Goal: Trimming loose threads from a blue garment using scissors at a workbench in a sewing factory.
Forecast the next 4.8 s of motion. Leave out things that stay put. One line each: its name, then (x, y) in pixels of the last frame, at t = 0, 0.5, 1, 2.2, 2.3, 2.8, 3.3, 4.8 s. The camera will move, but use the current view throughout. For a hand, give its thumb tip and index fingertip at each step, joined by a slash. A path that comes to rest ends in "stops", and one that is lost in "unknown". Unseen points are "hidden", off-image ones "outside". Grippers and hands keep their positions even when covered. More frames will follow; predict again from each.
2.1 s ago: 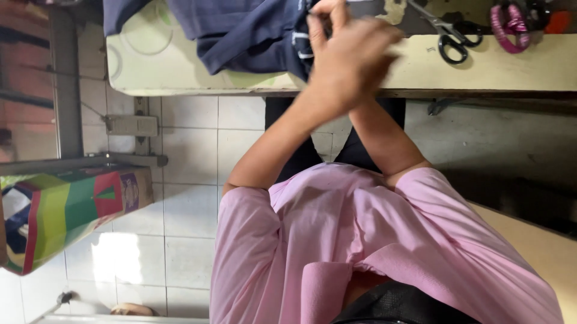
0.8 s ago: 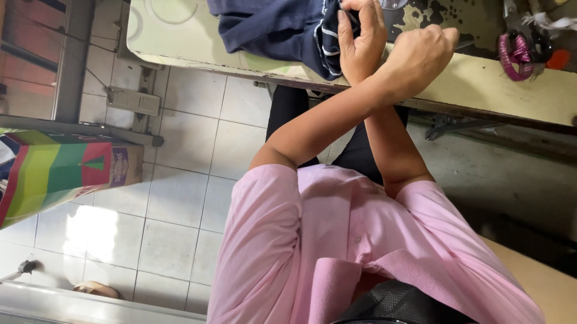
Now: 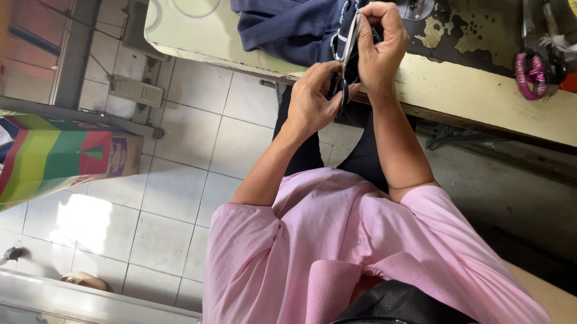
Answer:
black-handled scissors: (346, 63) (346, 63) (346, 62) (344, 58) (341, 58) (342, 31) (337, 21) (338, 73)
left hand: (358, 88)/(344, 69) (358, 87)/(343, 68) (357, 83)/(345, 65) (335, 87)/(344, 58) (337, 82)/(340, 58) (356, 38)/(347, 18) (340, 30)/(339, 10) (352, 94)/(339, 83)
right hand: (362, 14)/(361, 15) (363, 14)/(361, 16) (361, 17)/(359, 19) (356, 38)/(353, 39) (357, 38)/(355, 38) (370, 40)/(369, 28) (375, 22)/(377, 24) (361, 21)/(361, 25)

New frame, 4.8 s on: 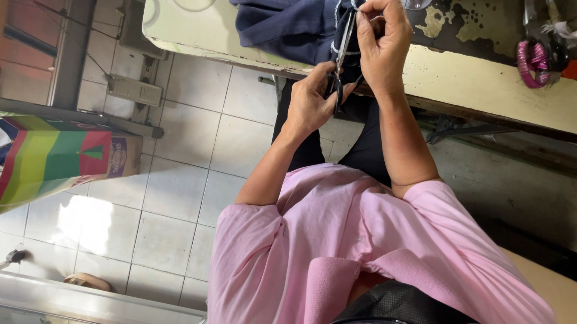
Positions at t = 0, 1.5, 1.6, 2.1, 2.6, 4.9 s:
black-handled scissors: (339, 65) (341, 61) (342, 61) (343, 58) (341, 57) (341, 11)
left hand: (353, 86)/(340, 75) (355, 81)/(343, 66) (355, 81)/(342, 67) (341, 84)/(343, 62) (339, 85)/(344, 63) (364, 1)/outside
right hand: (361, 12)/(361, 15) (361, 15)/(362, 18) (362, 15)/(362, 18) (355, 22)/(358, 25) (356, 27)/(356, 27) unknown

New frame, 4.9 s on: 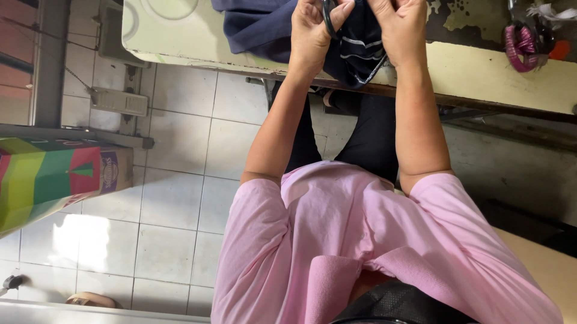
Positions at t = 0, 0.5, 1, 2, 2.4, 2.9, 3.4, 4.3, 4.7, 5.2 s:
navy blue garment: (275, 31) (275, 29) (277, 29) (317, 33) (317, 33) outside outside (289, 14) stops
black-handled scissors: (329, 16) (330, 14) (336, 16) (464, 68) (469, 53) (459, 58) stops
left hand: (352, 4)/outside (354, 6)/outside (359, 17)/outside (434, 89)/(434, 70) (455, 71)/(469, 48) (337, 28)/(359, 8) (317, 36)/(310, 49) (355, 24)/(364, 4) (339, 55)/(342, 43) (328, 56)/(348, 34)

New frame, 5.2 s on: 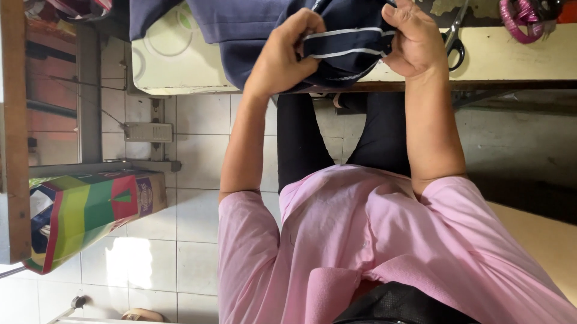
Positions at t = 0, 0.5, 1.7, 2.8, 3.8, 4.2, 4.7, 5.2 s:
navy blue garment: (270, 29) (287, 41) (278, 42) (252, 43) (254, 46) (257, 44) (263, 55) (260, 49)
black-handled scissors: (454, 36) (454, 36) (454, 36) (454, 36) (454, 36) (447, 29) (406, 46) (351, 69)
left hand: (307, 61)/(321, 38) (280, 30)/(267, 29) (256, 40)/(262, 31) (320, 24)/(325, 30) (317, 37)/(312, 20) (466, 77)/(463, 59) (421, 51)/(439, 36) (337, 97)/(339, 67)
right hand: (386, 8)/outside (354, 45)/outside (346, 25)/(339, 23) (332, 25)/(336, 25) (316, 28)/(307, 29) (307, 29)/(308, 30) (314, 28)/(316, 29) (318, 24)/(321, 23)

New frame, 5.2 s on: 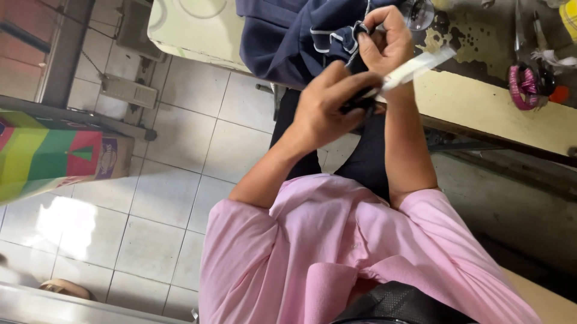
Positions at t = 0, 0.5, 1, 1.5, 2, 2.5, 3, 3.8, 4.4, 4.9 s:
black-handled scissors: (386, 84) (326, 75) (319, 75) (319, 74) (320, 75) (320, 75) (327, 87) (334, 91) (332, 89) (333, 99)
left hand: (363, 107)/(378, 78) (330, 101)/(323, 75) (326, 99)/(320, 73) (322, 100)/(319, 73) (319, 100)/(317, 78) (322, 98)/(320, 78) (325, 111)/(326, 92) (335, 113)/(338, 99) (318, 119)/(328, 89) (316, 128)/(329, 101)
right hand: (362, 32)/(367, 32) (351, 23)/(351, 26) (351, 26)/(354, 26) (351, 27)/(354, 25) (348, 28)/(352, 29) (348, 39)/(350, 36) (356, 54)/(354, 53) (360, 59)/(358, 58) (362, 55)/(361, 48) (364, 56)/(364, 54)

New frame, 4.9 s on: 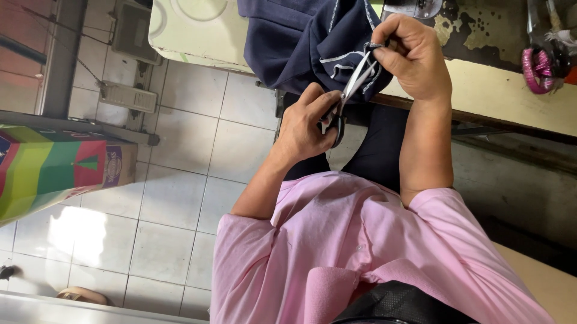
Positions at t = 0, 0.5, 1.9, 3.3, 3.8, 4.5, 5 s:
navy blue garment: (308, 43) (308, 43) (310, 45) (293, 40) (294, 39) (297, 39) (299, 36)
black-handled scissors: (345, 95) (344, 95) (349, 100) (338, 54) (340, 36) (360, 26) (361, 28)
left hand: (328, 127)/(341, 98) (328, 127)/(339, 100) (356, 129)/(353, 121) (359, 57)/(348, 56) (366, 54)/(352, 45) (385, 47)/(371, 30) (383, 48)/(370, 34)
right hand: (375, 49)/(376, 47) (374, 53)/(374, 51) (375, 60)/(369, 58) (365, 53)/(371, 54) (375, 48)/(380, 51) (407, 37)/(403, 51) (388, 50)/(394, 46)

